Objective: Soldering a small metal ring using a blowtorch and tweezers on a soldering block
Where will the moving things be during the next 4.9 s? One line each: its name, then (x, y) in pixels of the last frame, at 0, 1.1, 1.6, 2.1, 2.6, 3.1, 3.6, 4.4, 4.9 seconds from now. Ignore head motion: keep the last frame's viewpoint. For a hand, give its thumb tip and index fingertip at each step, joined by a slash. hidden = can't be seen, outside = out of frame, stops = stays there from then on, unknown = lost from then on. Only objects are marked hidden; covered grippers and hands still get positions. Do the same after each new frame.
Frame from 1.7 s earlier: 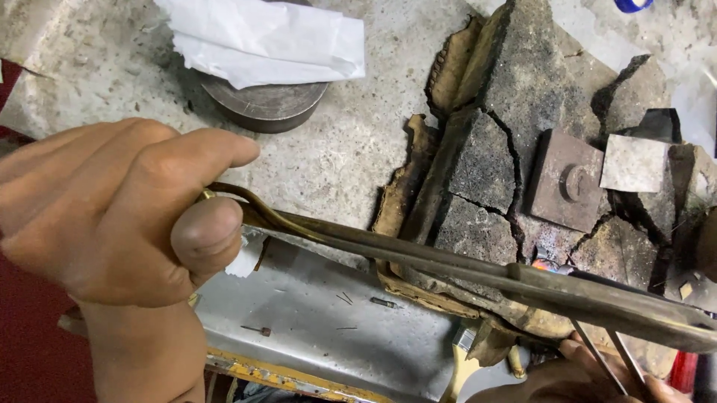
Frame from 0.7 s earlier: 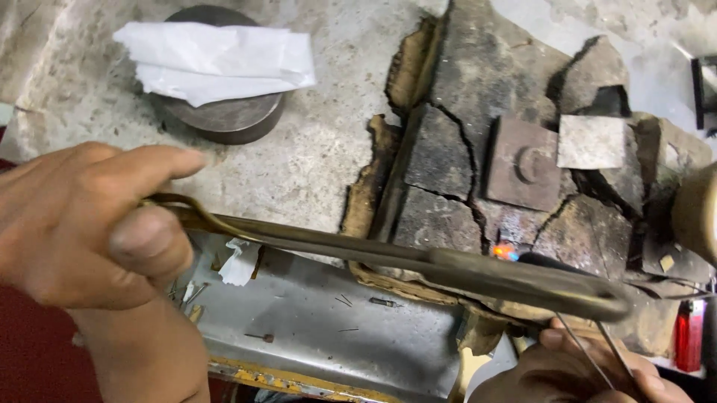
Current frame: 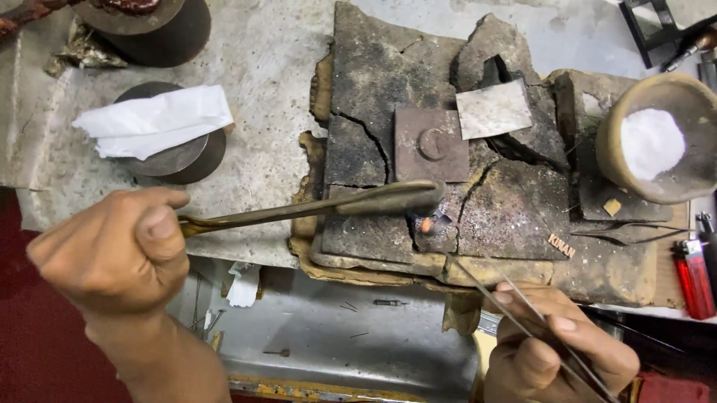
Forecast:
brass blowtorch: (303, 210) (276, 305) (269, 307) (276, 311) (271, 313) (270, 315) (261, 310) (276, 310) (274, 309)
long steel tweezers: (538, 330) (543, 336) (548, 330) (544, 327) (539, 318) (540, 317) (545, 323) (548, 320) (549, 311)
left hand: (151, 210)/(178, 205) (51, 319)/(107, 249) (39, 322)/(100, 249) (36, 327)/(96, 250) (25, 337)/(88, 258) (33, 332)/(88, 256) (26, 331)/(84, 255) (51, 323)/(98, 249) (41, 330)/(97, 256)
right hand: (545, 352)/(569, 323) (563, 358)/(578, 336) (574, 364)/(589, 339) (566, 358)/(584, 335) (565, 357)/(585, 337) (562, 337)/(582, 324) (565, 329)/(577, 323) (538, 316)/(576, 330) (559, 343)/(594, 340)

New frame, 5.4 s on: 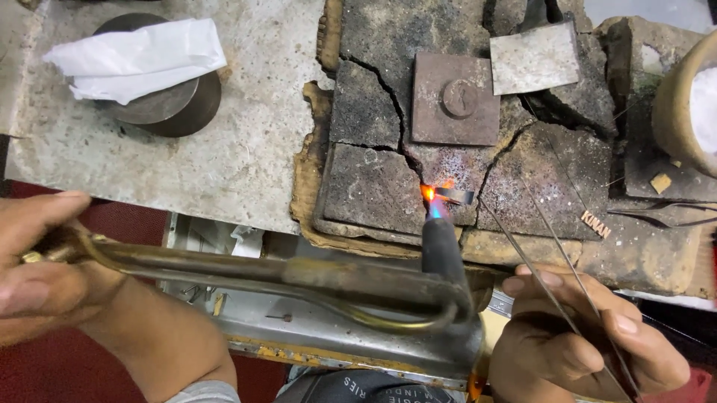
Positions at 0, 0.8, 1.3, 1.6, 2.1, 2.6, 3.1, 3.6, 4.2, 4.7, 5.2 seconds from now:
brass blowtorch: (267, 272) (273, 275) (279, 278) (263, 268) (269, 279) (280, 262) (265, 264) (277, 271) (277, 285) (274, 301) (274, 297)
left hand: outside/(75, 200) (2, 281)/(80, 198) (11, 283)/(84, 198) (4, 277)/(73, 200) (3, 285)/(75, 202) (22, 263)/(84, 194) outside/(75, 200) (16, 285)/(84, 204) (20, 304)/(74, 217) (8, 308)/(75, 215) (11, 300)/(78, 211)
right hand: (587, 310)/(621, 325) (571, 303)/(603, 321) (561, 290)/(560, 290) (568, 310)/(554, 288) (616, 323)/(533, 288) (594, 334)/(609, 323) (597, 319)/(537, 291) (596, 343)/(623, 335) (594, 315)/(605, 318) (598, 341)/(626, 331) (606, 332)/(584, 317)

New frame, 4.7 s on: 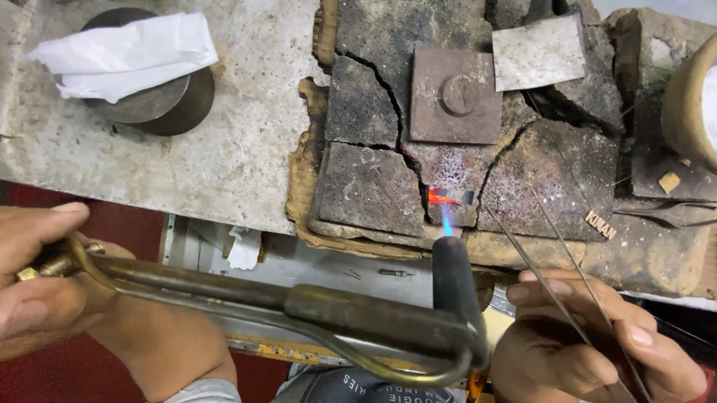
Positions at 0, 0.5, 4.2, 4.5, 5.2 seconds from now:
brass blowtorch: (273, 300) (273, 296) hidden (222, 161) (222, 166)
long steel tweezers: (571, 293) (571, 291) (558, 298) (603, 320) (534, 295)
small metal ring: (451, 196) (451, 196) (464, 185) (464, 181) (453, 178)
right hand: (604, 343)/(633, 333) (613, 334)/(589, 318) (537, 304)/(566, 302) (612, 329)/(642, 319) (536, 314)/(543, 312)

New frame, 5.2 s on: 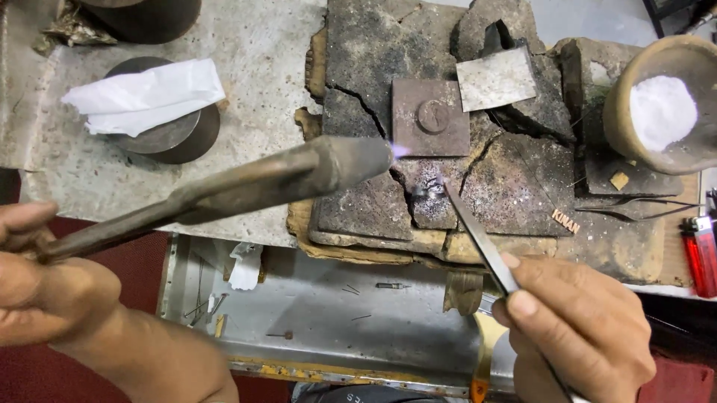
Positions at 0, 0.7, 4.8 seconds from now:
brass blowtorch: (224, 190) (219, 250) hidden
long steel tweezers: (510, 285) (536, 293) (597, 303)
small metal ring: (432, 188) (466, 197) (437, 208)
right hand: (514, 303)/(518, 298) (529, 308)/(546, 301) (609, 326)/(604, 301)

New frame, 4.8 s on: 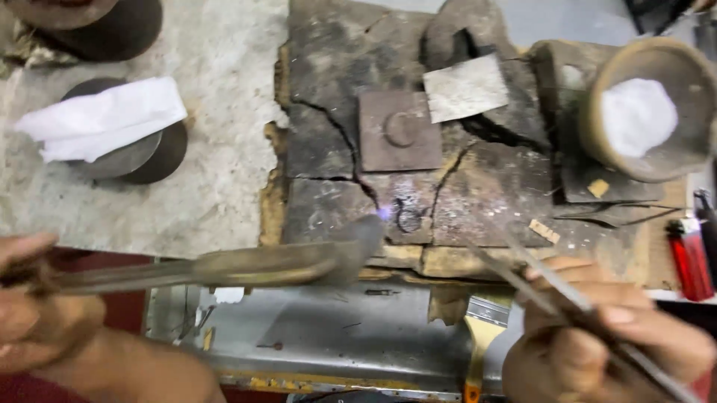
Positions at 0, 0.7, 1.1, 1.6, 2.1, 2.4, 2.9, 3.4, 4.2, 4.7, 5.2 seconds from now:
brass blowtorch: hidden (256, 261) (256, 266) (249, 264) (245, 267) (247, 268) (248, 268) (251, 266) (248, 266) (273, 222) (223, 260)
long steel tweezers: (577, 313) (503, 301) (501, 303) (503, 301) (498, 303) (496, 304) (488, 303) (485, 303) (481, 303) (507, 306) (491, 311)
right hand: (588, 340)/(585, 310) (508, 317)/(540, 306) (503, 317)/(536, 309) (504, 317)/(536, 309) (500, 325)/(535, 314) (494, 321)/(529, 316) (490, 324)/(520, 319) (486, 328)/(511, 318) (487, 329)/(514, 323) (523, 323)/(546, 324) (489, 334)/(518, 324)

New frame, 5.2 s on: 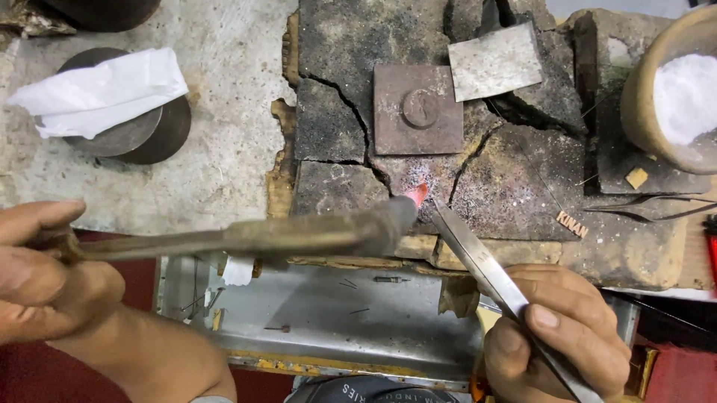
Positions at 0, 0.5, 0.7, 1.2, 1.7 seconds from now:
brass blowtorch: (230, 240) (250, 235) (254, 235) (242, 233) (228, 244)
long steel tweezers: (513, 302) (503, 296) (504, 296) (545, 302) (598, 308)
right hand: (509, 326)/(544, 317) (498, 319)/(526, 309) (495, 320)/(523, 306) (550, 327)/(580, 322) (617, 329)/(641, 330)

